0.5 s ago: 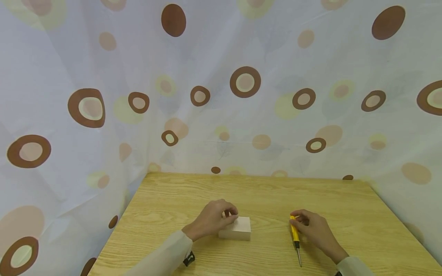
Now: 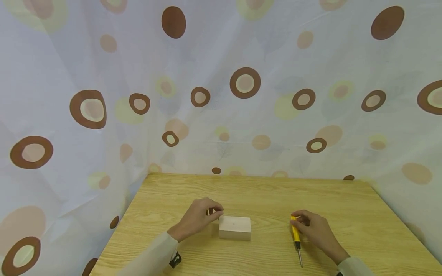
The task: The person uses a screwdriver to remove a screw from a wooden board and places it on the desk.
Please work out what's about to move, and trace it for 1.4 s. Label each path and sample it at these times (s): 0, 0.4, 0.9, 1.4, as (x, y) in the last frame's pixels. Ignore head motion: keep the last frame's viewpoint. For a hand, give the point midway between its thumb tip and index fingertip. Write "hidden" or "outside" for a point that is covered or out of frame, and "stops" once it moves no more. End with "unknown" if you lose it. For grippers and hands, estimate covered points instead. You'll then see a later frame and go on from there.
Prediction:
small metal screw: (220, 218) (206, 222) (198, 223) hidden
left hand: (229, 210) (216, 213) (205, 217) (204, 223)

